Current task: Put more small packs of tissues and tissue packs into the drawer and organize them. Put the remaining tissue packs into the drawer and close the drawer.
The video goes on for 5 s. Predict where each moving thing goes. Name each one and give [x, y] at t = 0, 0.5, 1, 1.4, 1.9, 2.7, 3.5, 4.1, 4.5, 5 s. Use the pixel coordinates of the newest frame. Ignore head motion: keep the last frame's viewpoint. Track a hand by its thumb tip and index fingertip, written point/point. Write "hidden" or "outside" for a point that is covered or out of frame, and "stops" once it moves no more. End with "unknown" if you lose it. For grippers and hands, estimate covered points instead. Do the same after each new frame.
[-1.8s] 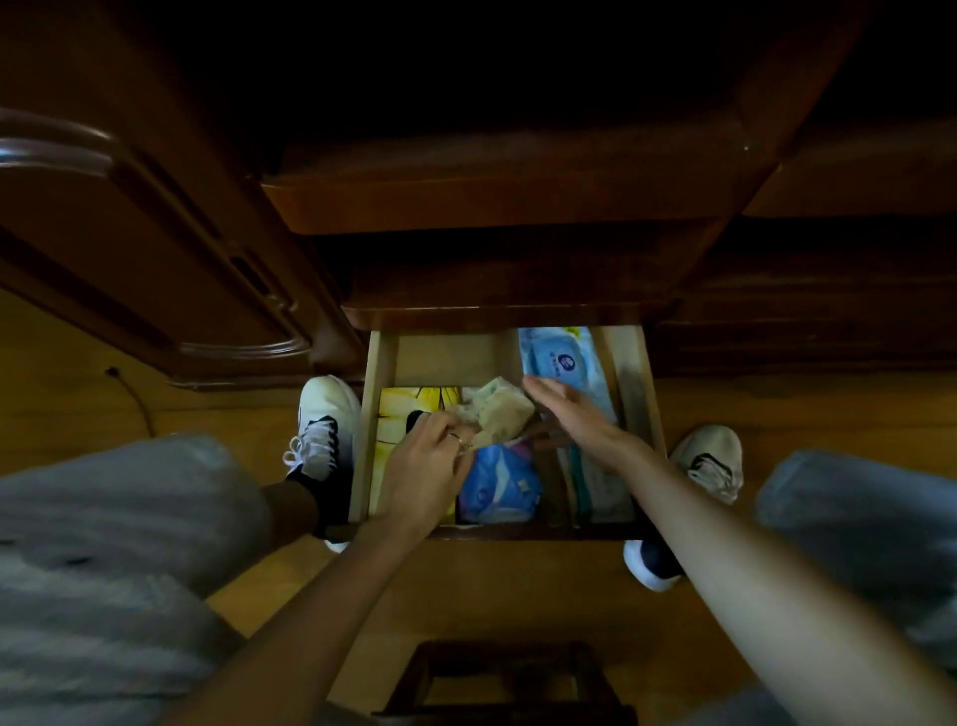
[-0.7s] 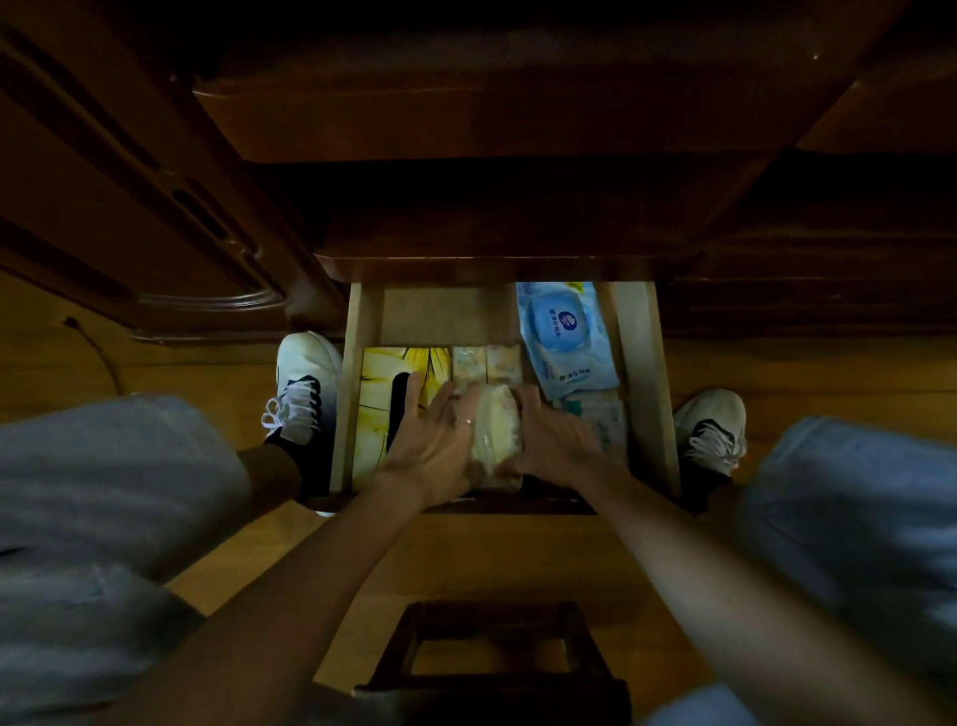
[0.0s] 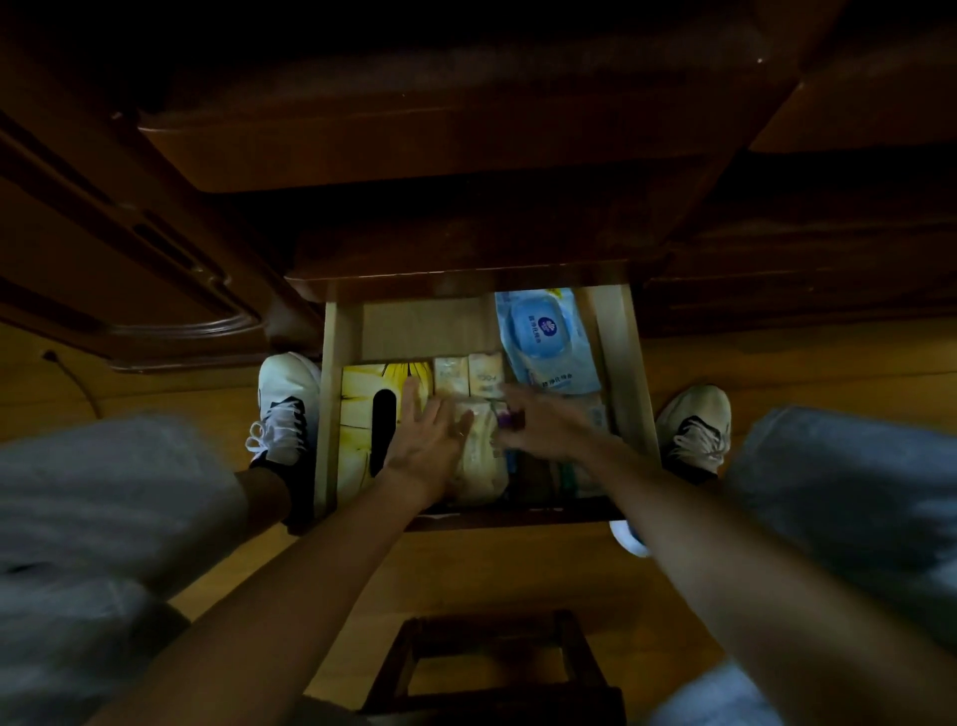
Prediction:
light blue wet wipes pack: [546, 341] [546, 341] [529, 337] [559, 354] [559, 420] [551, 354] stops
white and teal wipes pack: [580, 467] [564, 456] [622, 437] [654, 396] [632, 402] [563, 438] [593, 562] stops
white wipes pack with orange spot: [561, 411] [563, 410] [615, 372] [655, 333] [632, 335] [554, 389] [573, 409] stops
left hand: [459, 468]/[469, 402] [497, 455]/[475, 390] [529, 387]/[537, 349] [567, 424]/[576, 392] [540, 441]/[555, 396] [504, 447]/[509, 429] [369, 101]/[399, 25] outside outside unknown
right hand: [496, 442]/[502, 386] [560, 438]/[606, 404] [596, 420]/[623, 402] [625, 377]/[650, 360] [626, 367]/[649, 364] [557, 415]/[592, 377] [721, 3]/outside outside outside unknown

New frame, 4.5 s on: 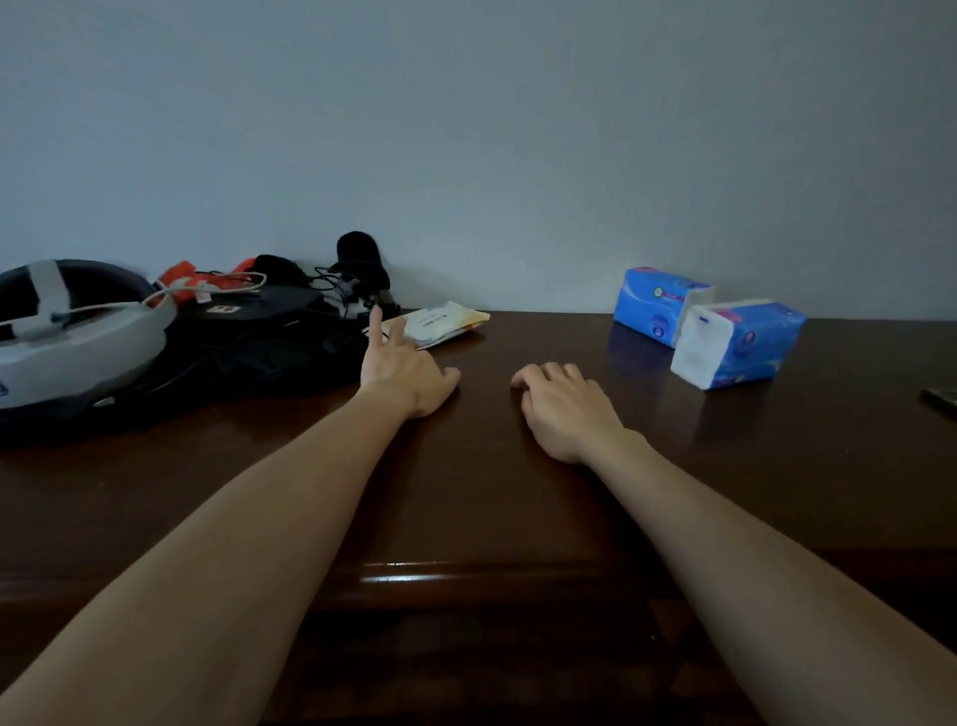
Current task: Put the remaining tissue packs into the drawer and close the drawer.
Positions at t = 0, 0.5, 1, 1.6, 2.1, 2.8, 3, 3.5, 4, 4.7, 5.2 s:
white and lilac wipes pack with orange spot: [438, 323] [452, 387] outside outside outside outside outside outside outside outside outside
left hand: [454, 371]/[413, 384] [409, 355]/[409, 331] outside outside outside outside outside outside outside outside outside
right hand: [525, 395]/[515, 381] [473, 423]/[492, 344] outside outside outside outside outside outside outside outside outside

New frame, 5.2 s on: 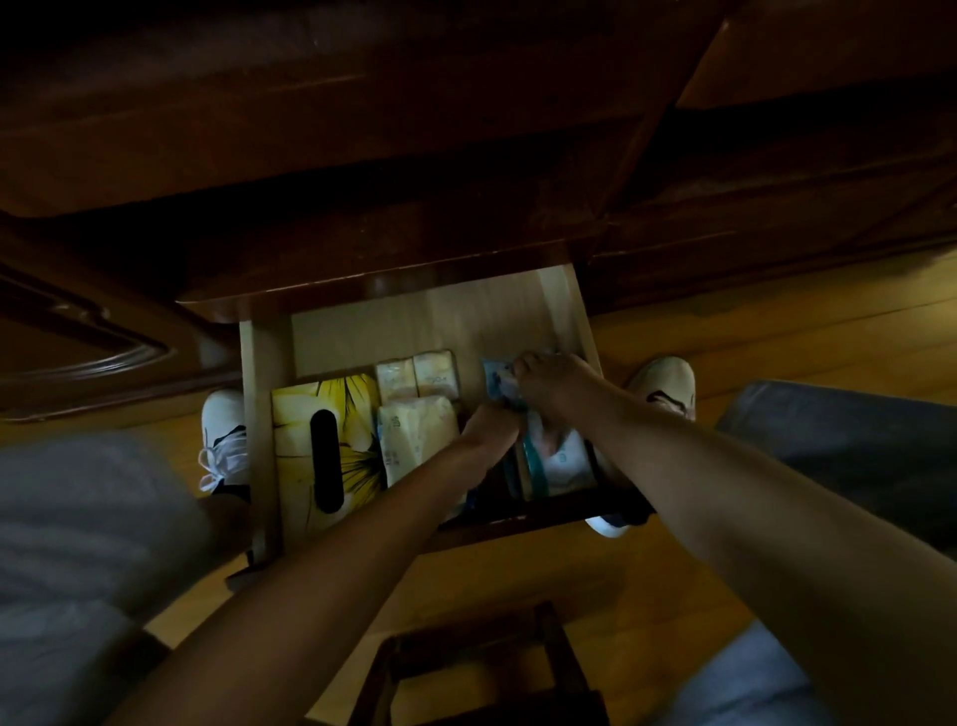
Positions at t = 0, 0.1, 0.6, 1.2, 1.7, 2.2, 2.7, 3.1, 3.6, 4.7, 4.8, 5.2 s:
white and lilac wipes pack with orange spot: [526, 424] [525, 419] [524, 410] [524, 404] [525, 457] stops
blue tissue pack: hidden hidden hidden hidden hidden hidden hidden hidden outside hidden [175, 151] [192, 444]
blue tissue pack: hidden hidden hidden hidden outside outside outside outside outside hidden [706, 69] [422, 386]
left hand: [519, 417]/[520, 415] [520, 422]/[521, 420] [502, 408]/[510, 403] [509, 417]/[514, 405] outside unknown
right hand: [549, 436]/[519, 355] [553, 447]/[524, 359] [551, 424]/[536, 358] [536, 440]/[538, 352] outside unknown

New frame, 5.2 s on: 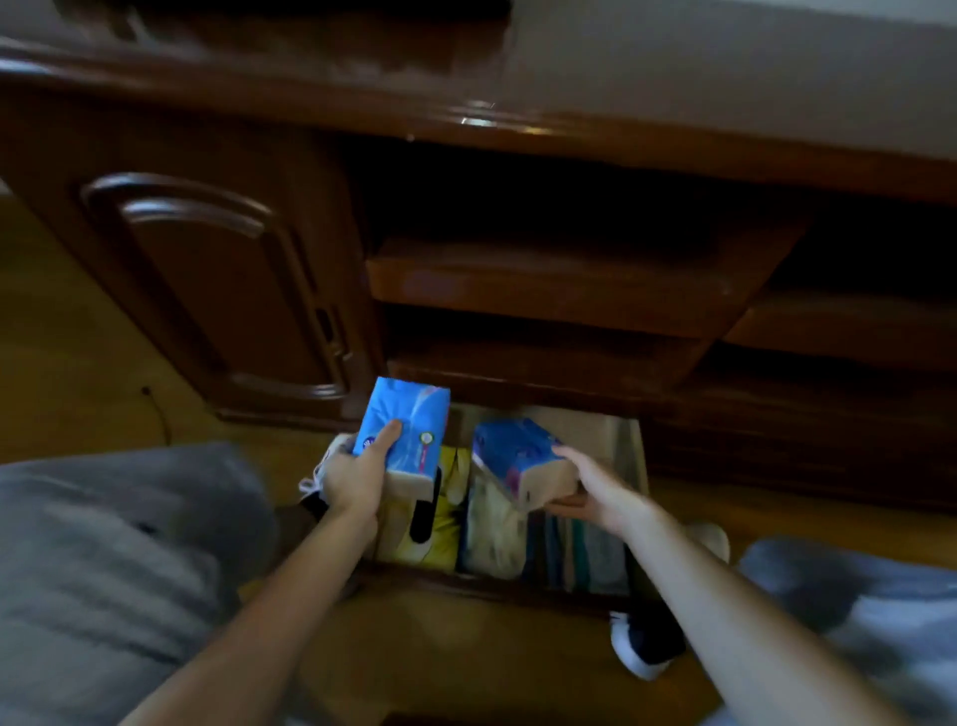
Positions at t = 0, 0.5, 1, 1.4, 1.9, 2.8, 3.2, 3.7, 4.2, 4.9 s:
blue tissue pack: [402, 436] [348, 447] [374, 445] [392, 452] [361, 457] [415, 454] [440, 453] [534, 445] [521, 425] [493, 428]
blue tissue pack: [523, 463] [449, 416] [445, 420] stops
left hand: [401, 425]/[383, 443] [344, 435]/[323, 454] [371, 434]/[344, 447] [390, 444]/[368, 456] [361, 450]/[341, 466] [413, 450]/[400, 457] [437, 447]/[429, 463] [483, 460]/[471, 446] [450, 486]/[438, 470] [445, 511]/[436, 479]
right hand: [545, 451]/[543, 467] [461, 401]/[480, 426] [457, 434]/[467, 451] [494, 435]/[496, 424] [439, 415]/[463, 412] [497, 452]/[503, 453] [504, 433]/[503, 441] [537, 444]/[536, 452] [532, 410]/[553, 412] [504, 422]/[521, 414]

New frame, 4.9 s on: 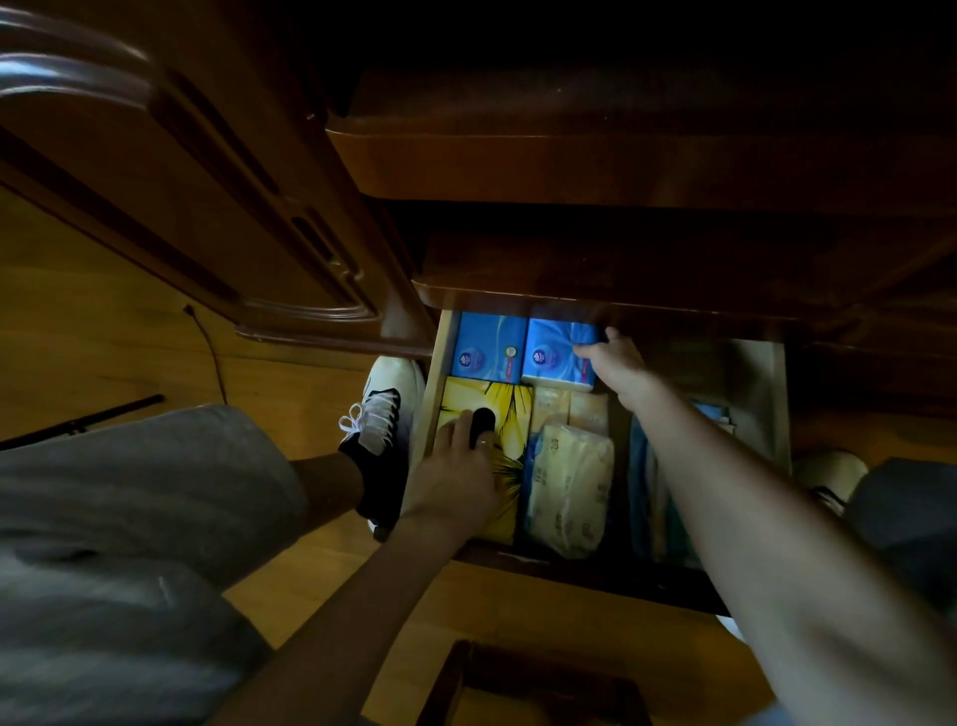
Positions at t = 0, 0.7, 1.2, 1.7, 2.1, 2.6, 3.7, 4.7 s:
wooden drawer: [601, 449] [601, 449] [601, 449] [601, 449] [601, 449] [583, 448] [593, 374] [593, 337]
left hand: [497, 471]/[487, 427] [530, 387]/[504, 335] [529, 396]/[509, 340] [545, 614]/[545, 508] [538, 626]/[524, 555] [469, 547]/[483, 542] [474, 415]/[462, 406] [523, 340]/[462, 332]
right hand: [575, 344]/[600, 329] [559, 352]/[586, 327] [560, 351]/[594, 322] [640, 476]/[639, 435] [564, 540]/[538, 536] [684, 615]/[664, 568] [739, 456]/[805, 465] [666, 345]/[767, 360]

